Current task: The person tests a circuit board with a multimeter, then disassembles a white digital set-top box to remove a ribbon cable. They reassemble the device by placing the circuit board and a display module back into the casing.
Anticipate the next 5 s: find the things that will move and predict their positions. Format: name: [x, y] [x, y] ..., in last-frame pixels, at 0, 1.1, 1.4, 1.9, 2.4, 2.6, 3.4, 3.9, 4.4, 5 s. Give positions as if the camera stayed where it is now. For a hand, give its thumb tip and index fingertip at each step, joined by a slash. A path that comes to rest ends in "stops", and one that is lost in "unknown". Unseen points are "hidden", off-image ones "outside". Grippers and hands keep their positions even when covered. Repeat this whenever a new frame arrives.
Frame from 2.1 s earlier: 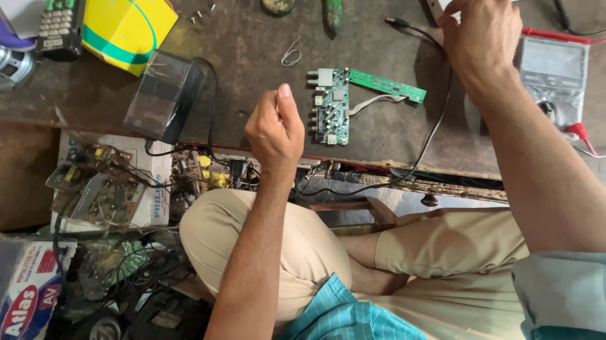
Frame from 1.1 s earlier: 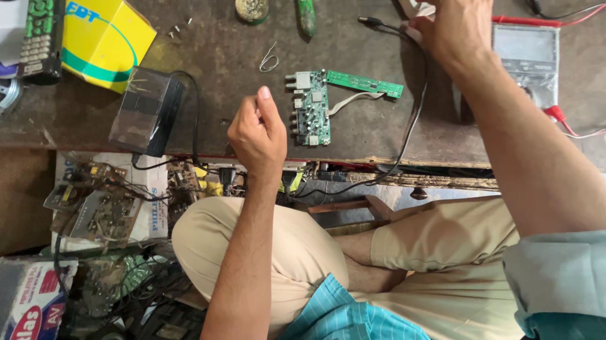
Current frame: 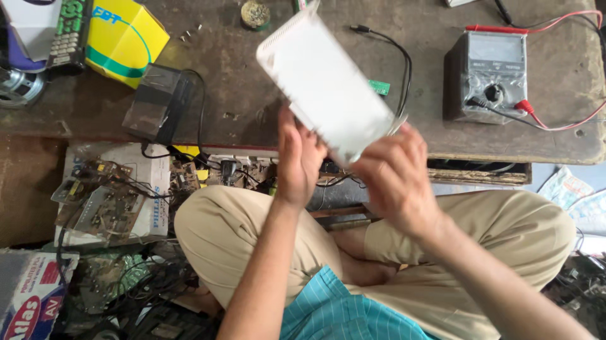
white set-top box casing: [327, 85] [256, 99] [247, 96] [296, 103] [303, 101] [305, 102] [313, 100] [318, 101] stops
green main circuit board: [306, 105] [306, 105] [321, 97] [339, 66] [317, 61] [316, 62] [329, 73] [336, 76] [338, 77] [341, 80]
narrow display module board: [377, 87] [345, 91] [386, 54] [367, 59] [298, 101] [296, 102] [290, 110] stops
left hand: [281, 129]/[296, 96] [197, 119]/[276, 87] [191, 118]/[265, 84] [249, 111]/[315, 99] [257, 112]/[309, 104] [259, 114]/[311, 105] [263, 113]/[314, 104] [270, 113]/[320, 109] stops
right hand: [359, 169]/[355, 161] [355, 92]/[358, 82] [380, 69]/[380, 53] [365, 71]/[393, 37] [299, 122]/[312, 73] [294, 124]/[305, 73] [290, 130]/[297, 79] [293, 133]/[294, 80] stops

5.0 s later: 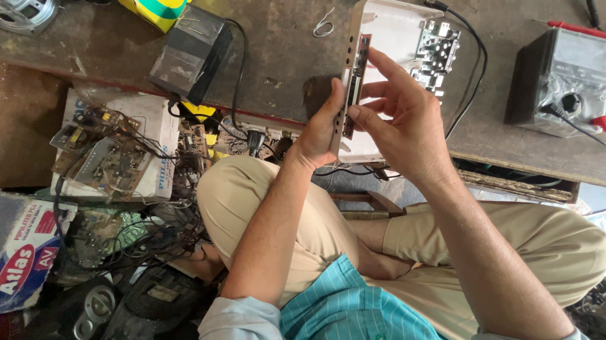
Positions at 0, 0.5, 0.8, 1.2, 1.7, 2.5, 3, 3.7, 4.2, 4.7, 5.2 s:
white set-top box casing: [386, 77] [380, 82] [373, 81] [376, 88] [366, 91] [370, 93] [365, 86] [383, 67] [379, 50] [389, 49] [388, 48]
green main circuit board: [436, 57] [431, 67] [417, 63] [420, 82] [438, 88] [404, 97] [405, 85] [405, 33] [397, 10] [427, 12] [425, 14]
narrow display module board: [356, 86] [347, 88] [347, 85] [355, 89] [332, 86] [336, 89] [331, 89] [363, 103] [363, 86] [378, 83] [375, 81]
left hand: [331, 82]/[376, 82] [321, 87]/[383, 95] [318, 84]/[381, 91] [334, 89]/[370, 101] [319, 86]/[382, 88] [326, 90]/[366, 91] [321, 94]/[354, 88] [351, 95]/[343, 62] [347, 75]/[342, 56] [363, 73]/[361, 56] [354, 75]/[336, 46]
right hand: [354, 111]/[370, 47] [349, 111]/[356, 59] [363, 109]/[371, 76] [357, 153]/[363, 116] [449, 120]/[452, 104] [408, 129]/[411, 113] [421, 150]/[421, 129] [439, 92]/[448, 66] [407, 94]/[457, 35] [403, 97]/[453, 42] [403, 96]/[452, 38]

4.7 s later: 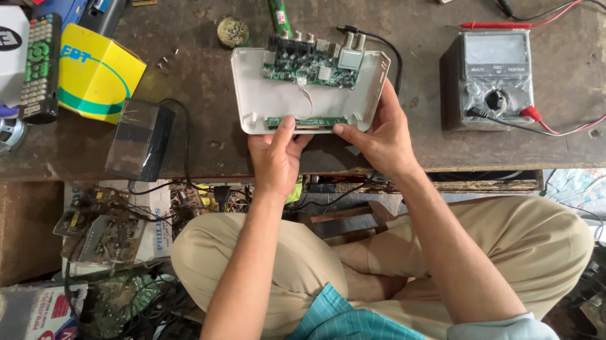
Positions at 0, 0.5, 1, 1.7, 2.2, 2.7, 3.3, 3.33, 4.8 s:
white set-top box casing: [307, 91] [306, 90] [308, 94] [312, 91] [309, 91] [310, 91] [303, 93] [302, 93] [313, 112]
green main circuit board: [312, 62] [311, 64] [310, 71] [311, 69] [308, 70] [308, 72] [298, 71] [298, 74] [320, 103]
left hand: [289, 119]/[285, 102] [281, 123]/[260, 100] [283, 127]/[259, 103] [287, 127]/[261, 106] [289, 125]/[262, 110] [290, 124]/[263, 112] [266, 126]/[245, 101] [266, 126]/[240, 100] [263, 134]/[245, 108]
right hand: [335, 129]/[365, 67] [335, 128]/[363, 64] [335, 129]/[358, 68] [335, 126]/[358, 68] [335, 122]/[353, 71] [334, 122]/[353, 73] [364, 99]/[371, 59] [366, 98]/[374, 56] [397, 85]/[365, 73]

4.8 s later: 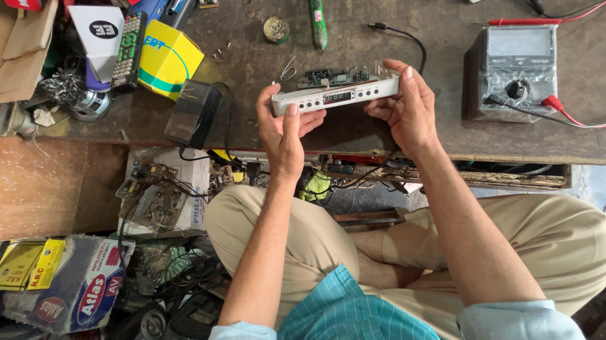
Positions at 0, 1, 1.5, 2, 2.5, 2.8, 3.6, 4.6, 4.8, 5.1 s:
white set-top box casing: [335, 93] [320, 91] [315, 94] [314, 89] [315, 84] [313, 82] [316, 82] [321, 95] stops
green main circuit board: [339, 76] [331, 54] [331, 63] [327, 65] [326, 57] [326, 55] [326, 54] [312, 61] [316, 63] [333, 66]
narrow display module board: [337, 96] [314, 118] [317, 118] [309, 116] [310, 115] [309, 114] [308, 112] [333, 66] [331, 75] [340, 114]
left hand: [291, 105]/[279, 86] [272, 109]/[262, 89] [280, 108]/[265, 84] [281, 106]/[265, 81] [285, 109]/[261, 81] [295, 117]/[260, 83] [295, 114]/[261, 81] [299, 113]/[273, 82] stops
right hand: [411, 71]/[386, 63] [373, 123]/[382, 77] [349, 106]/[346, 92] [315, 114]/[313, 107] [314, 111]/[312, 106] [312, 112]/[311, 108] [315, 106]/[312, 104] [330, 73]/[349, 24] [337, 79]/[349, 45] [360, 114]/[364, 100]

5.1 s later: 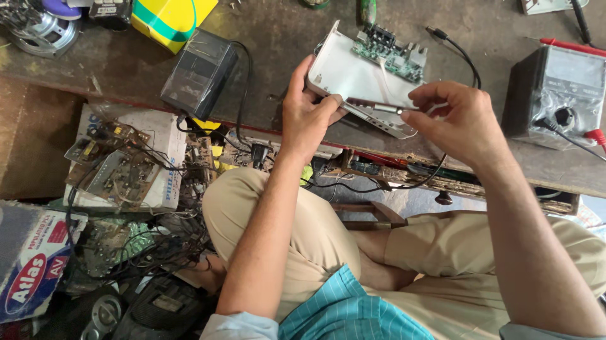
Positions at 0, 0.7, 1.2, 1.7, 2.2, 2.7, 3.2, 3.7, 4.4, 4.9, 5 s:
white set-top box casing: [367, 83] [370, 83] [372, 85] [371, 87] [372, 85] [370, 84] [370, 80] [387, 84] [386, 86] [386, 82] [377, 84]
narrow display module board: [383, 108] [372, 98] [366, 101] [374, 94] [376, 92] [368, 96] [386, 80] [429, 31] [429, 26] [420, 30] [410, 39]
left hand: [337, 97]/[314, 56] [336, 101]/[315, 59] [315, 87]/[315, 60] [314, 88]/[314, 61] [314, 87]/[314, 60] [313, 87]/[314, 60] [320, 79]/[317, 58] [337, 61]/[336, 54] [326, 73]/[325, 67] [349, 70]/[325, 56] [351, 77]/[319, 61]
right hand: [409, 113]/[413, 98] [399, 111]/[397, 97] [393, 117]/[389, 104] [401, 110]/[397, 97] [402, 109]/[398, 96] [399, 112]/[395, 101] [411, 97]/[409, 86] [447, 61]/[446, 51] [450, 55]/[448, 47] [445, 58]/[444, 48] [435, 66]/[434, 57]

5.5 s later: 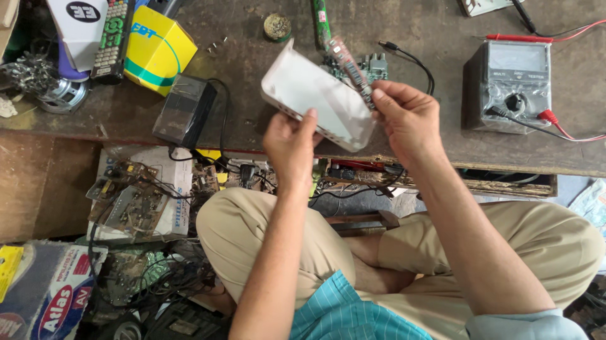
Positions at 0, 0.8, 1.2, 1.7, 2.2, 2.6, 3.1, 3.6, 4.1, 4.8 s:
white set-top box casing: [319, 98] [302, 87] [278, 48] [301, 90] [292, 98] [328, 123] [349, 141] [338, 129] [305, 102] [307, 100]
narrow display module board: [354, 73] [363, 81] [365, 79] [366, 78] [366, 78] [367, 79] [369, 79] [371, 72] [375, 71] [301, 103]
left hand: [311, 114]/[305, 110] [268, 82]/[273, 79] [259, 69]/[249, 57] [287, 94]/[275, 95] [296, 105]/[291, 106] [329, 133]/[335, 121] [359, 136]/[375, 105] [338, 125]/[346, 117] [278, 95]/[275, 91] [273, 100]/[281, 89]
right hand: [379, 94]/[376, 87] [386, 101]/[383, 94] [385, 99]/[383, 92] [387, 99]/[386, 93] [387, 99]/[386, 92] [388, 99]/[387, 91] [389, 97]/[387, 91] [392, 97]/[390, 89] [389, 101]/[388, 91] [325, 130]/[322, 117]

